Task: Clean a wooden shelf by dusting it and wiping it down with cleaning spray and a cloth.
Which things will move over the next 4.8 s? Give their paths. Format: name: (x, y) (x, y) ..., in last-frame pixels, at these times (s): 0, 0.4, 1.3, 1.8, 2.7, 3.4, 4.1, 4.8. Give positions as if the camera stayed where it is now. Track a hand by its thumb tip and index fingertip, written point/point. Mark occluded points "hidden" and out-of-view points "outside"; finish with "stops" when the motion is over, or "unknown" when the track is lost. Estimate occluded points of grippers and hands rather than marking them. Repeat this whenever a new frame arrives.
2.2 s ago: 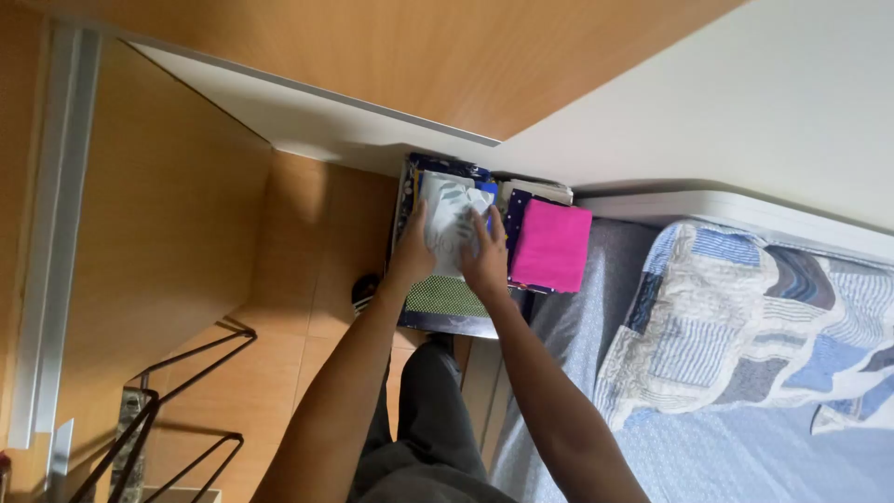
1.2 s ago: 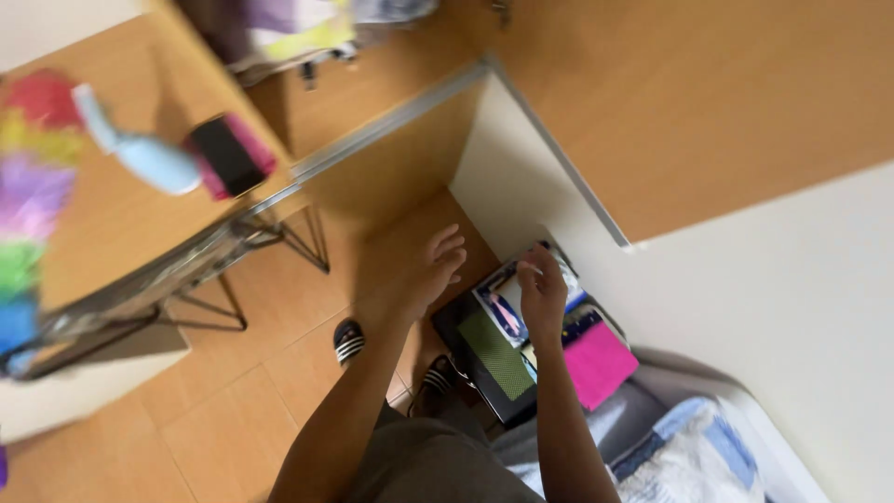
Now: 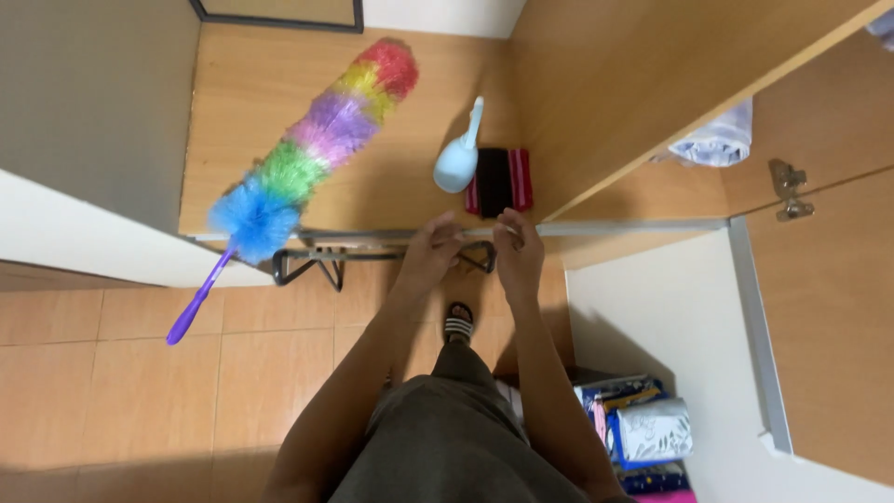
pink striped cloth: (510, 180) (510, 180) (475, 149) (486, 153) (477, 150) stops
black smartphone: (493, 182) (493, 182) (459, 165) (469, 169) (467, 154) (475, 145) (533, 178) (615, 147)
left hand: (458, 237)/(452, 213) (463, 177)/(456, 165) (453, 165)/(430, 155) (461, 167)/(451, 168) (449, 170)/(456, 157) (447, 175)/(439, 152) (511, 206)/(503, 188) (577, 200)/(569, 185)
right hand: (499, 224)/(504, 210) (493, 167)/(502, 157) (476, 169)/(484, 159) (474, 171)/(489, 162) (455, 176)/(489, 154) (460, 177)/(499, 152) (517, 214)/(549, 183) (585, 173)/(622, 165)

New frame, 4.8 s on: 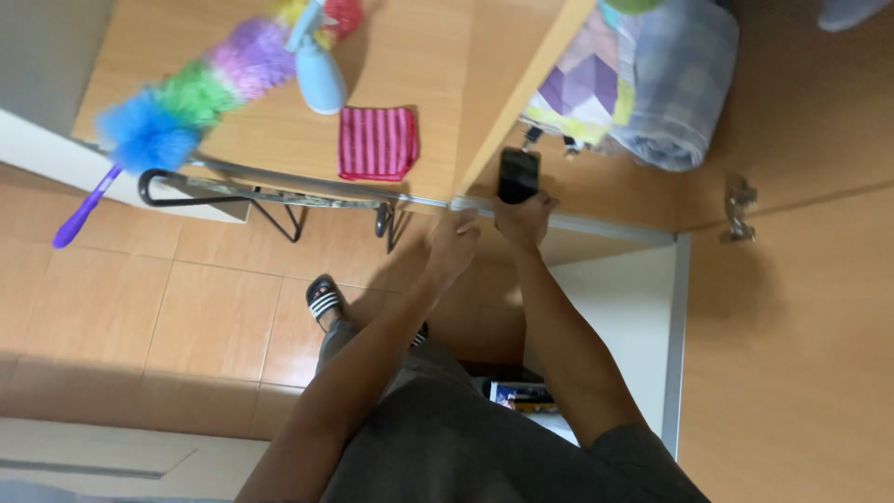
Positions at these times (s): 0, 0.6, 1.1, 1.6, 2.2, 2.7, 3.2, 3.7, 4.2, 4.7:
light blue spray bottle: (319, 70) (319, 70) (319, 70) (319, 70) (319, 70) (319, 70) (319, 70) (315, 167) (187, 239) (50, 328)
pink striped cloth: (377, 142) (377, 142) (377, 142) (382, 197) (332, 192) (327, 189) (345, 208) (292, 157) (166, 236) (27, 311)
black smartphone: (518, 176) (524, 196) (527, 290) stops
left hand: (474, 228)/(471, 208) (469, 245)/(465, 223) (355, 228)/(353, 209) (289, 219)/(287, 201) (277, 191)/(270, 191) (258, 196)/(253, 185) (320, 197)/(308, 201) (274, 183)/(268, 158) (182, 253)/(119, 230) outside
right hand: (491, 198)/(539, 195) (498, 208)/(540, 197) (386, 226)/(392, 218) (319, 215)/(345, 193) (288, 204)/(289, 200) (263, 204)/(260, 185) (340, 162)/(370, 151) (283, 165)/(292, 146) (161, 272)/(148, 247) (99, 294)/(96, 287)

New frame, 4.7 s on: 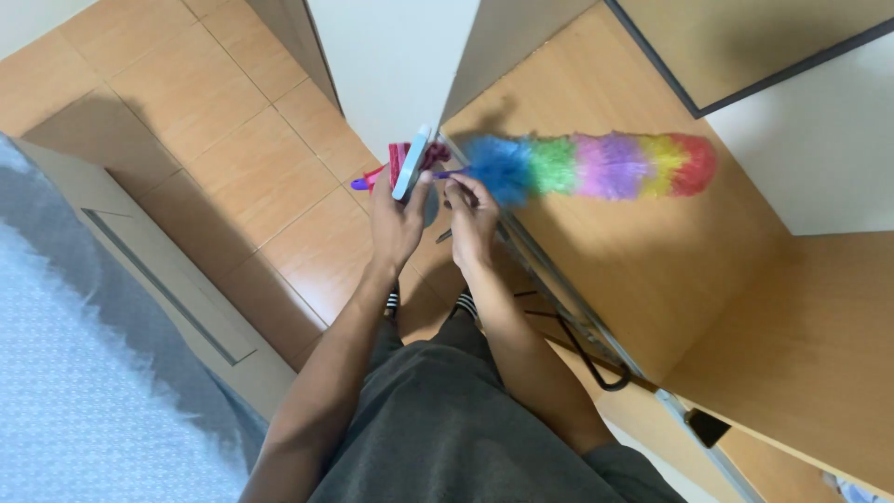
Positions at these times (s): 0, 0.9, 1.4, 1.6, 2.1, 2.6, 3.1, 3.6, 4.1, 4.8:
rainbow feather duster: (548, 165) (581, 161) (679, 245) (696, 244) (672, 215) (663, 193) (625, 169) stops
light blue spray bottle: (418, 182) (391, 209) (533, 312) (560, 317) (513, 255) (460, 193) (472, 147) (485, 167) (515, 217) (518, 234)
pink striped cloth: (413, 159) (398, 185) (552, 287) (573, 287) (518, 218) (479, 166) (490, 128) (486, 140) (512, 184) (514, 199)
pair of small metal rings: hidden hidden (518, 150) (518, 150) (518, 150) (518, 150) (518, 150) (527, 183) (533, 216) (531, 220)
left hand: (428, 175)/(419, 161) (393, 192)/(390, 183) (542, 272)/(542, 263) (568, 269)/(566, 259) (504, 208)/(500, 212) (460, 139)/(460, 140) (483, 127)/(479, 129) (483, 144)/(476, 145) (510, 196)/(498, 192) (517, 209)/(506, 202)
right hand: (451, 183)/(450, 176) (482, 165)/(479, 165) (594, 265)/(586, 259) (601, 268)/(604, 262) (567, 208)/(567, 206) (584, 177)/(576, 175) (521, 157)/(524, 149) (532, 183)/(531, 173) (543, 217)/(533, 209) (533, 225)/(536, 216)

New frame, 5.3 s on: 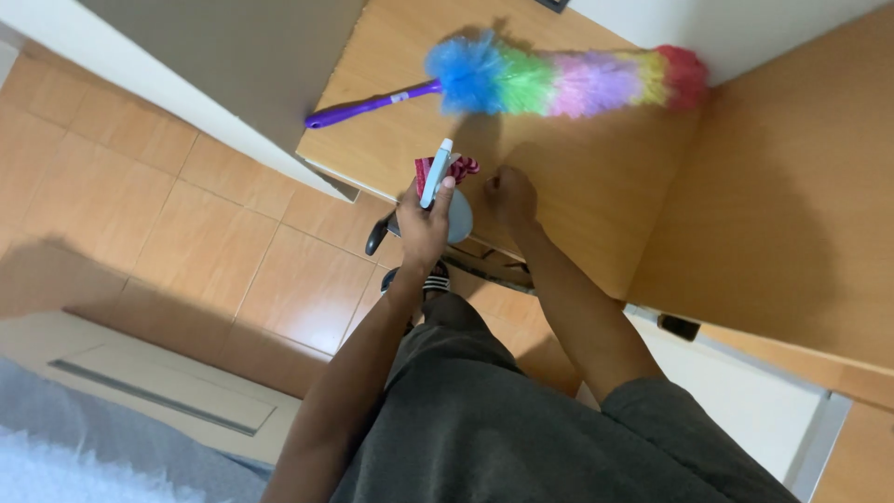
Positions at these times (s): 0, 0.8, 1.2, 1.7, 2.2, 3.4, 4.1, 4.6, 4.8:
rainbow feather duster: (520, 81) (520, 81) (520, 81) (520, 81) (520, 81) (520, 81) (520, 81) (534, 94) (551, 96)
light blue spray bottle: (448, 203) (599, 235) (715, 270) (671, 295) (667, 291) (453, 247) (339, 216) (335, 220) (329, 228)
pink striped cloth: (450, 170) (605, 211) (714, 246) (682, 266) (677, 263) (433, 210) (314, 186) (310, 192) (305, 195)
pair of small metal rings: (493, 183) (610, 260) (697, 288) (699, 249) (704, 243) (757, 283) stops
left hand: (451, 179)/(446, 170) (611, 233)/(599, 220) (725, 270)/(717, 250) (687, 280)/(669, 270) (682, 273)/(671, 251) (427, 230)/(431, 227) (318, 206)/(312, 196) (308, 209)/(311, 205) (299, 216)/(314, 217)
right hand: (491, 181)/(497, 182) (600, 258)/(608, 261) (677, 284)/(681, 283) (683, 245)/(687, 244) (700, 242)/(695, 231) (508, 201)/(507, 197) (399, 113)/(396, 127) (418, 95)/(408, 107) (440, 113)/(434, 120)

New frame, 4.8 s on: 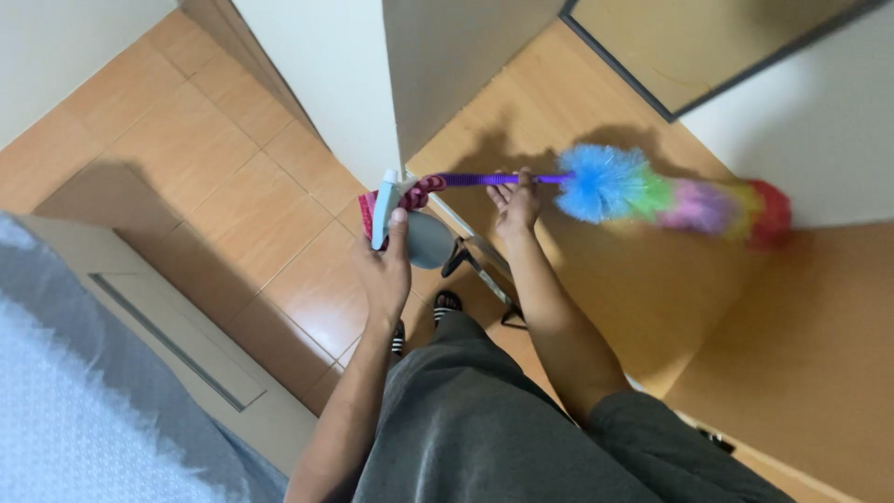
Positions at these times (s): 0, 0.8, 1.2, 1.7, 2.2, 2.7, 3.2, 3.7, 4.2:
rainbow feather duster: (636, 190) (641, 244) (703, 303) (625, 272) (580, 241) (554, 229) (570, 243) (555, 238) (713, 288)
light blue spray bottle: (415, 232) (548, 335) (575, 356) (572, 369) (498, 346) (470, 316) (511, 324) (518, 344) (525, 354)
pink striped cloth: (408, 197) (571, 308) (597, 325) (585, 336) (508, 312) (483, 282) (527, 292) (537, 314) (544, 324)
left hand: (398, 212)/(404, 218) (561, 311)/(565, 303) (597, 327)/(592, 313) (581, 342)/(570, 335) (502, 305)/(493, 303) (474, 272)/(470, 273) (520, 283)/(515, 281) (529, 304)/(523, 308) (536, 315)/(529, 313)
right hand: (526, 169)/(518, 173) (575, 328)/(575, 304) (636, 388)/(643, 367) (622, 393)/(617, 364) (593, 349)/(587, 325) (582, 344)/(570, 322) (582, 369)/(575, 341) (562, 364)/(558, 334) (648, 345)/(646, 331)

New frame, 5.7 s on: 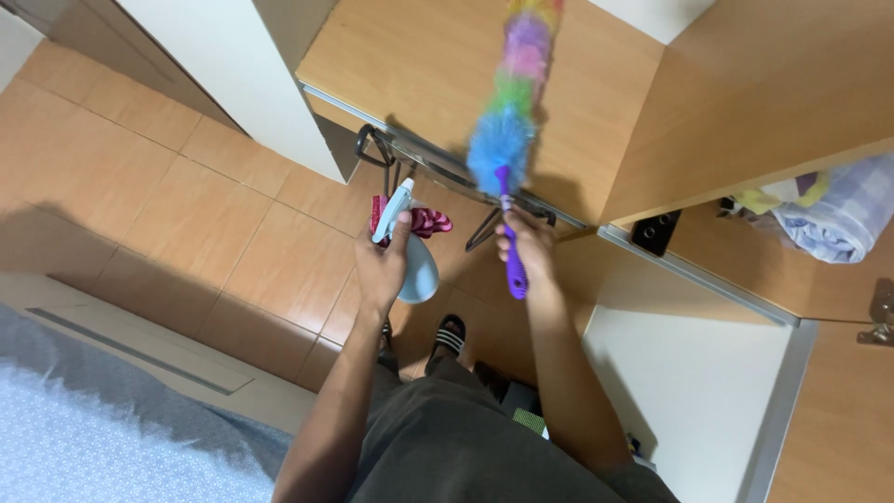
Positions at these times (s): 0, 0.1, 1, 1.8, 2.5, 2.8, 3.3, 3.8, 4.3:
rainbow feather duster: (511, 112) (485, 109) (419, 112) (452, 132) (490, 117) (464, 147) (389, 109) (493, 106) (447, 162)
light blue spray bottle: (412, 258) (415, 258) (414, 260) (418, 265) (412, 259) (416, 255) (405, 255) (392, 239) (397, 242)
pink striped cloth: (419, 221) (422, 222) (421, 225) (431, 230) (421, 225) (426, 221) (412, 221) (399, 205) (405, 207)
left hand: (405, 215)/(407, 219) (407, 216)/(408, 219) (412, 216)/(414, 223) (419, 223)/(420, 225) (406, 217)/(410, 219) (411, 213)/(413, 212) (400, 211)/(403, 212) (383, 196)/(386, 202) (389, 198)/(394, 205)
right hand: (509, 215)/(507, 204) (488, 212)/(487, 202) (451, 230)/(444, 222) (486, 252)/(478, 242) (484, 221)/(489, 211) (501, 264)/(495, 247) (442, 221)/(437, 211) (487, 207)/(481, 197) (519, 269)/(513, 244)

